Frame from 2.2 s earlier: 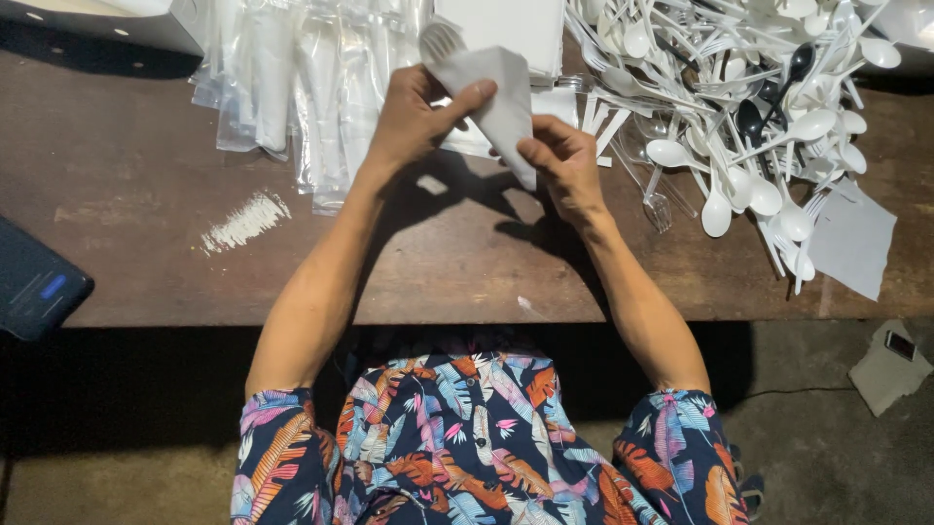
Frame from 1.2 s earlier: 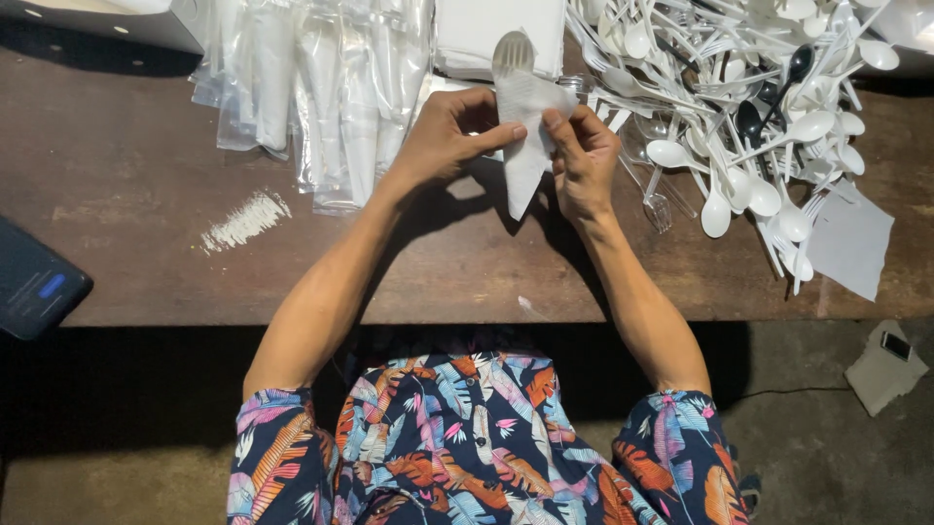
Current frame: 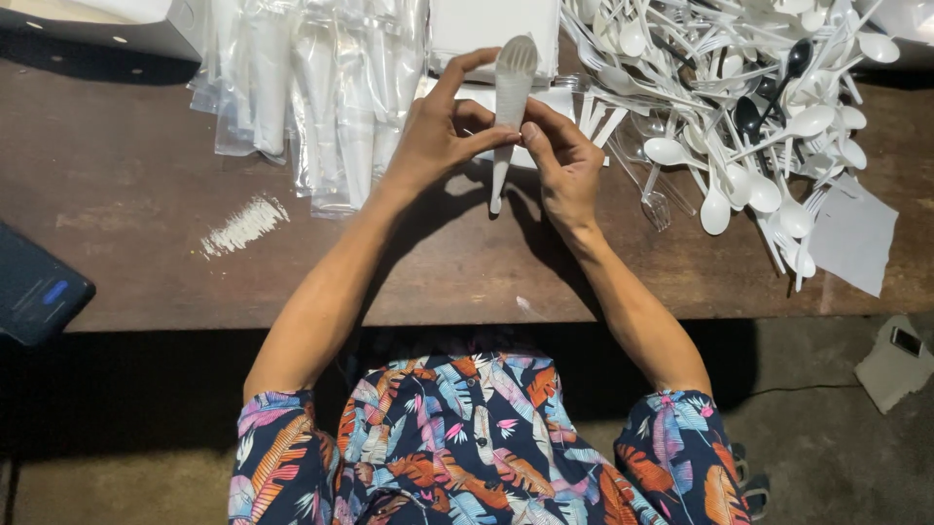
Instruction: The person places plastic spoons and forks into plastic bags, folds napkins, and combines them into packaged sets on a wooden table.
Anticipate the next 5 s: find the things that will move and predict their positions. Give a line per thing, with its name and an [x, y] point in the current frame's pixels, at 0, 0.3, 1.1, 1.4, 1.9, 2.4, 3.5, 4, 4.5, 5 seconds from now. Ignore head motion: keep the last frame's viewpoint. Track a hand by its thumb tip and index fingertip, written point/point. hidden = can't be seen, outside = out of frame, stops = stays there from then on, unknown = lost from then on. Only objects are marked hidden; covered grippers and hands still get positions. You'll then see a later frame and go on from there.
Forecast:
napkin-wrapped plastic spoon and fork: [509, 117] [513, 129] [533, 128] [541, 124] [554, 119] [529, 127] [495, 97] [514, 118] [598, 75] [615, 69]
left hand: [519, 140]/[496, 58] [517, 156]/[488, 50] [536, 149]/[527, 181] [533, 182]/[530, 185] [530, 146]/[526, 128] [530, 147]/[532, 141] [497, 96]/[498, 88] [520, 116]/[521, 109] [507, 154]/[517, 113] [504, 104]/[496, 106]
right hand: [526, 128]/[528, 102] [525, 132]/[537, 97] [542, 119]/[555, 94] [553, 118]/[570, 89] [564, 110]/[581, 80] [514, 136]/[509, 129] [492, 148]/[486, 151] [505, 148]/[500, 134] [584, 90]/[579, 88] [597, 83]/[593, 81]

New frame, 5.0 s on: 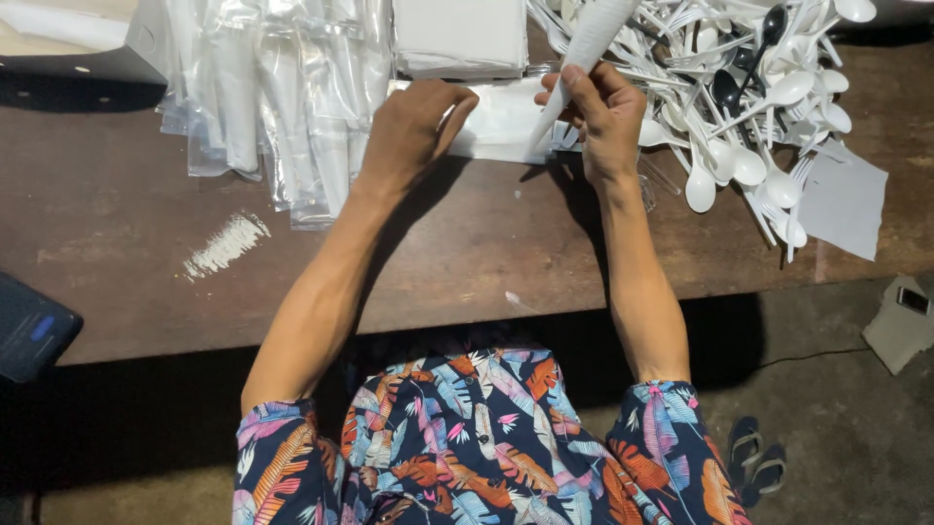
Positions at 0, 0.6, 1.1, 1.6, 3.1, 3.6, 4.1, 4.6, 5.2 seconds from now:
napkin-wrapped plastic spoon and fork: [581, 55] [590, 51] [556, 71] [524, 84] [612, 45] [622, 49] [609, 53] [572, 71] [525, 95]
clear plastic bag: [479, 118] [467, 117] [457, 141] [448, 149] [441, 148] [451, 158] [438, 154] [428, 157] [421, 157]
left hand: [473, 101]/[466, 104] [460, 96]/[460, 85] [466, 100]/[465, 105] [470, 102]/[470, 109] [463, 100]/[461, 100] [483, 117]/[474, 117] [491, 118]/[479, 107] [500, 148]/[491, 122] [487, 135]/[483, 112]
right hand: [564, 72]/[561, 69] [575, 69]/[570, 59] [540, 99]/[531, 78] [513, 111]/[501, 108] [595, 67]/[589, 49] [602, 70]/[595, 55] [588, 73]/[584, 56] [548, 92]/[554, 78] [561, 92]/[558, 58]

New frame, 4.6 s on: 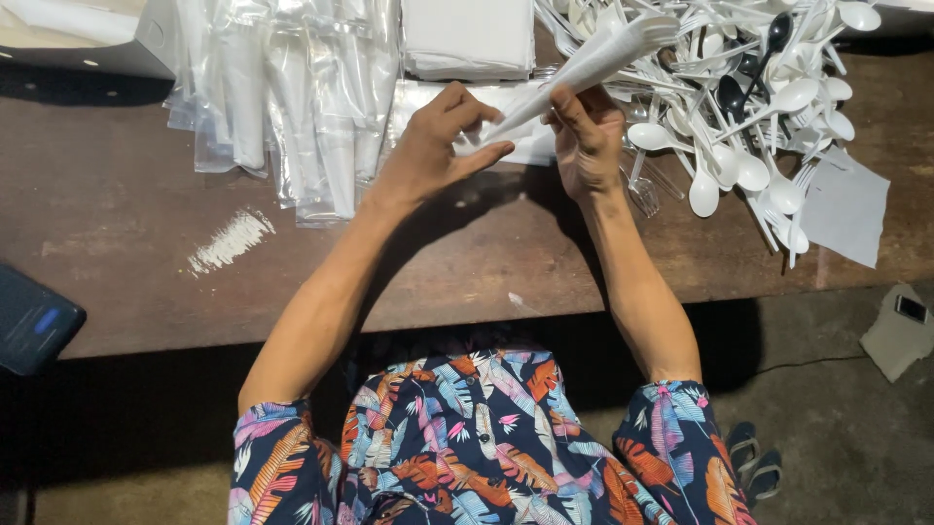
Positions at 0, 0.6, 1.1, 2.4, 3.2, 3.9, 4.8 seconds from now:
napkin-wrapped plastic spoon and fork: [581, 74] [534, 98] [473, 130] [430, 155] [425, 161] [485, 125] [500, 110]
clear plastic bag: [435, 157] [428, 158] [429, 154] [427, 158] [422, 164] [479, 125] [498, 104]
left hand: [507, 150]/[498, 124] [495, 136]/[491, 114] [498, 143]/[486, 109] [488, 135]/[477, 109] [488, 149]/[478, 118] [449, 130]/[443, 116] [475, 103]/[470, 103]
right hand: [556, 95]/[562, 81] [569, 96]/[566, 61] [526, 115]/[542, 95] [508, 138]/[512, 128] [538, 135]/[539, 131] [557, 97]/[560, 91] [576, 82]/[559, 88]

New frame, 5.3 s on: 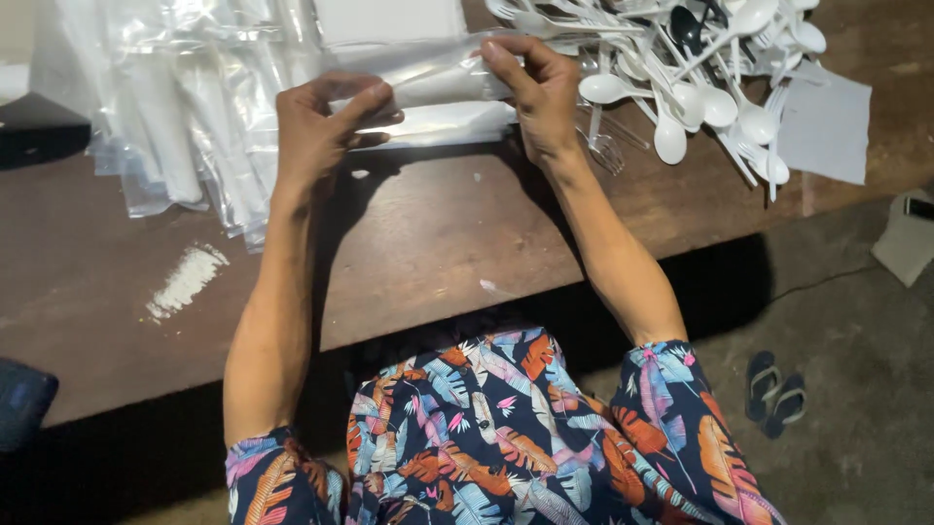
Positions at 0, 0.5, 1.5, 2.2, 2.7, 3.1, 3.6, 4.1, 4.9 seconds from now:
napkin-wrapped plastic spoon and fork: [423, 85] [419, 67] [406, 54] [411, 62] [413, 68] [415, 71] [420, 73] [421, 70] [447, 99]
clear plastic bag: [420, 77] [417, 58] [403, 46] [407, 54] [409, 60] [411, 63] [415, 65] [418, 62] [446, 91]
paper-wrapped toothpick: hidden [540, 82] [509, 77] [540, 39] [561, 48] [562, 18] [550, 18] [537, 26] [487, 67]
left hand: [389, 88]/[383, 88] [372, 73]/[368, 78] [347, 65]/[348, 67] [355, 72]/[353, 74] [361, 76]/[360, 75] [363, 78]/[362, 77] [362, 80]/[364, 81] [366, 81]/[361, 80] [400, 106]/[393, 102]
right hand: [487, 49]/[486, 45] [545, 16]/[539, 8] [514, 68]/[515, 57] [552, 23]/[558, 1] [585, 15]/outside [603, 2]/outside [596, 10]/outside [583, 19]/outside [513, 50]/[534, 39]

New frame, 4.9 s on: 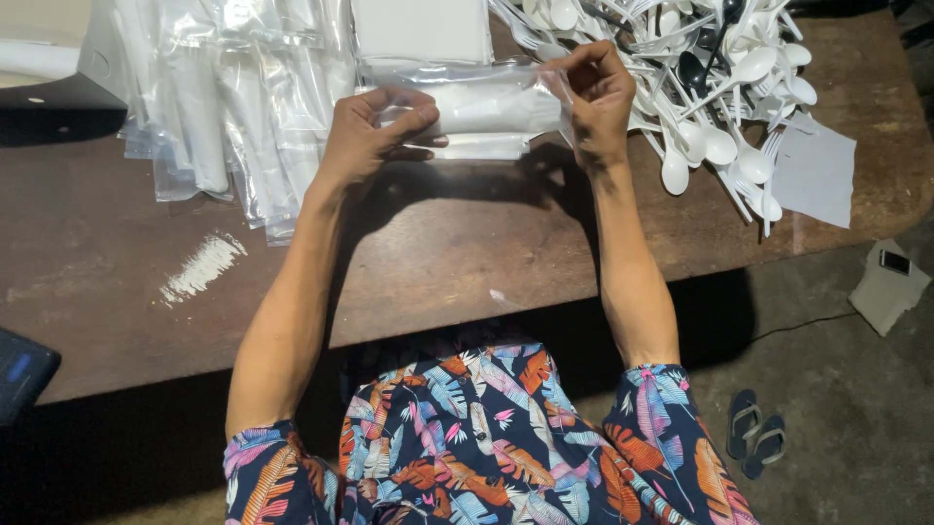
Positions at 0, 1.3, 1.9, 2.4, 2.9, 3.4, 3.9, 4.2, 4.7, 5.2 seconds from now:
napkin-wrapped plastic spoon and fork: [479, 111] [499, 132] [505, 140] [498, 123] [518, 79] [532, 101] [504, 100] [525, 122] [448, 51] [297, 28]
clear plastic bag: [479, 104] [499, 123] [504, 131] [497, 115] [514, 75] [526, 99] [500, 100] [520, 120] [442, 52] [294, 28]
paper-wrapped toothpick: [522, 83] [500, 105] [492, 116] [491, 100] [498, 74] [499, 123] [478, 133] [493, 152] [432, 88] hidden
left hand: [436, 112]/[429, 109] [462, 134]/[468, 135] [472, 132]/[475, 136] [462, 117]/[457, 133] [474, 129]/[468, 106] [501, 167]/[486, 107] [496, 151]/[494, 145] [505, 174]/[496, 178] [452, 100]/[449, 96] [313, 42]/[291, 28]
right hand: [543, 72]/[564, 64] [545, 98]/[550, 71] [545, 99]/[544, 77] [586, 81]/[547, 43] [562, 41]/[571, 24] [549, 65]/[555, 25] [480, 94]/[485, 47] [515, 28]/[521, 20] [467, 136]/[464, 113] [339, 73]/[349, 66]

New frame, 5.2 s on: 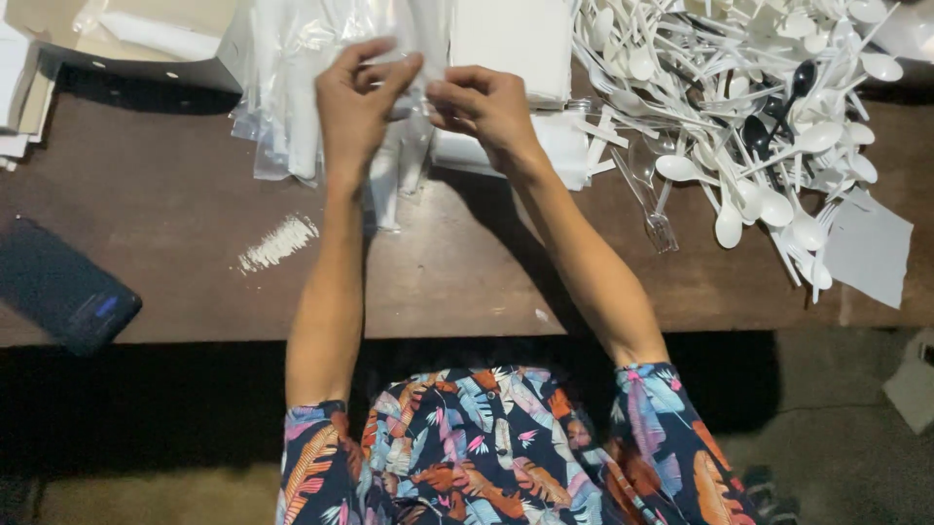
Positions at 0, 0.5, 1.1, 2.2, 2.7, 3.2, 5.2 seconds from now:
napkin-wrapped plastic spoon and fork: [404, 44] [310, 37] [301, 52] stops
clear plastic bag: [401, 44] [307, 36] [299, 52] stops
white paper napkin: [509, 41] [509, 41] [507, 55] [508, 201] [527, 241] [522, 242] [514, 263]
left hand: [417, 58]/[398, 44] [305, 51]/[285, 41] [484, 94]/[477, 86] [499, 123]/[494, 85] [517, 247]/[530, 199] [509, 298]/[496, 198] [690, 16]/outside
right hand: [430, 88]/[438, 83] [345, 46]/[350, 57] [535, 96]/[525, 74] [532, 249]/[527, 240] [527, 263]/[526, 212] [534, 277]/[532, 217] [699, 104]/[708, 98]

